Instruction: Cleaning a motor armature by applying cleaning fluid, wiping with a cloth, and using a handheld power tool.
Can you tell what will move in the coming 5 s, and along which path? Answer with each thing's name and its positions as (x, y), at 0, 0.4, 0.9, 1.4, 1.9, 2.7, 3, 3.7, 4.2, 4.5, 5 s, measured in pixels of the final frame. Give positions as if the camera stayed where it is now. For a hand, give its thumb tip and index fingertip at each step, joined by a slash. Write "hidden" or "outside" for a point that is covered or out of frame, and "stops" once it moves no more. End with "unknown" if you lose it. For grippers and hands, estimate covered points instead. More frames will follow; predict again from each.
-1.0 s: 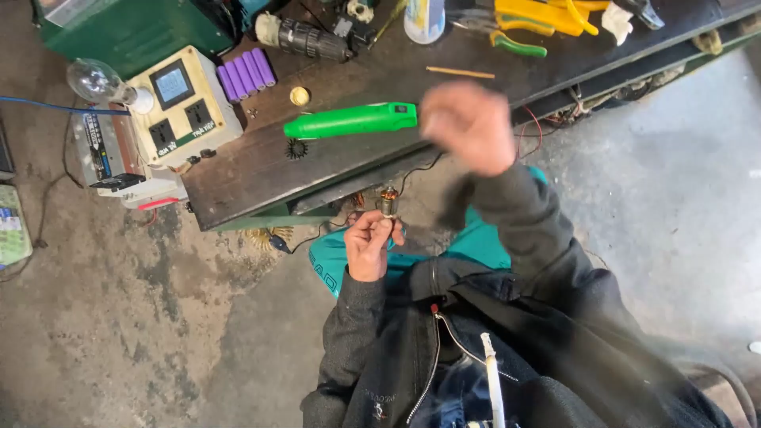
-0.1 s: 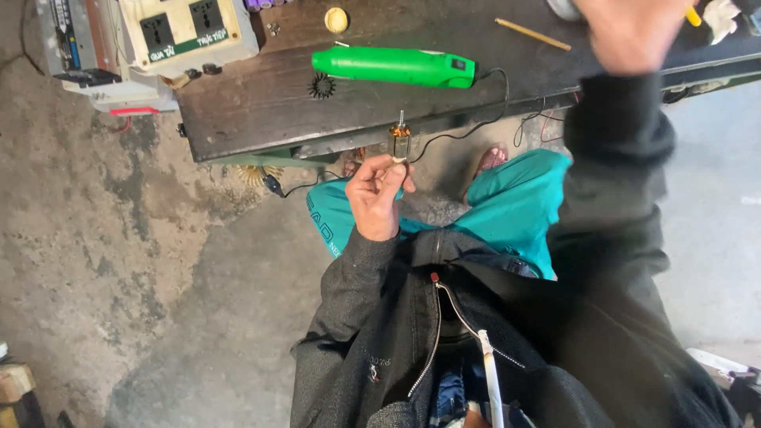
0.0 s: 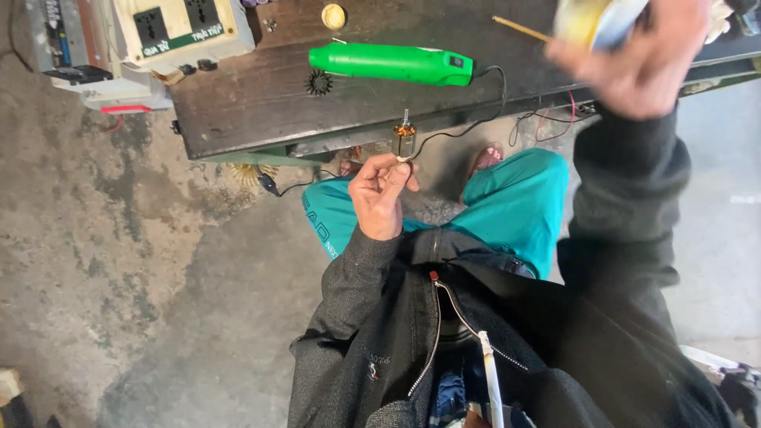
small motor armature with copper windings: (404, 138) (415, 153) (428, 160) (431, 161) (437, 160) (442, 157) stops
plastic bottle of amber fluid with white label: (598, 21) (519, 132) (516, 143) (513, 144) (515, 142) (520, 135) (519, 135) (521, 132) (525, 128) stops
left hand: (404, 168)/(400, 160) (423, 181)/(418, 174) (435, 188)/(429, 178) (438, 186)/(430, 178) (444, 185)/(435, 177) (447, 184)/(438, 174) stops
right hand: (544, 69)/(651, 47) (515, 171)/(532, 90) (520, 187)/(530, 103) (513, 166)/(532, 107) (519, 157)/(533, 107) (519, 159)/(540, 99) (519, 152)/(538, 101) (515, 154)/(539, 95) (525, 150)/(543, 89) stops

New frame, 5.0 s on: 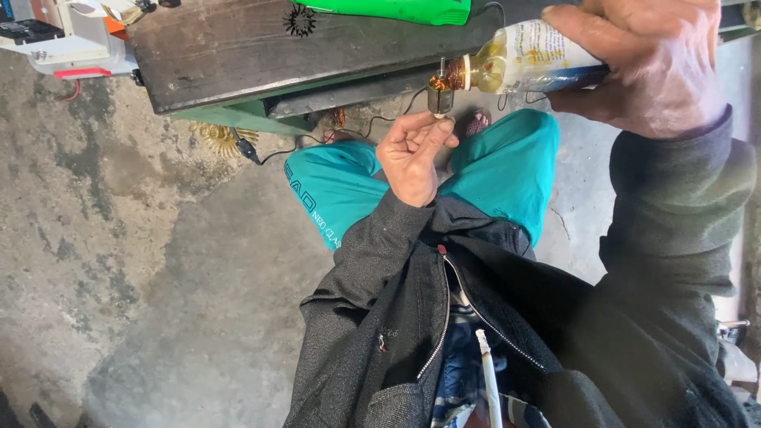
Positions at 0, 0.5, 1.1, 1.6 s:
right hand: (536, 87)/(557, 15) (535, 86)/(557, 18) (523, 82)/(546, 21) (527, 85)/(535, 32)

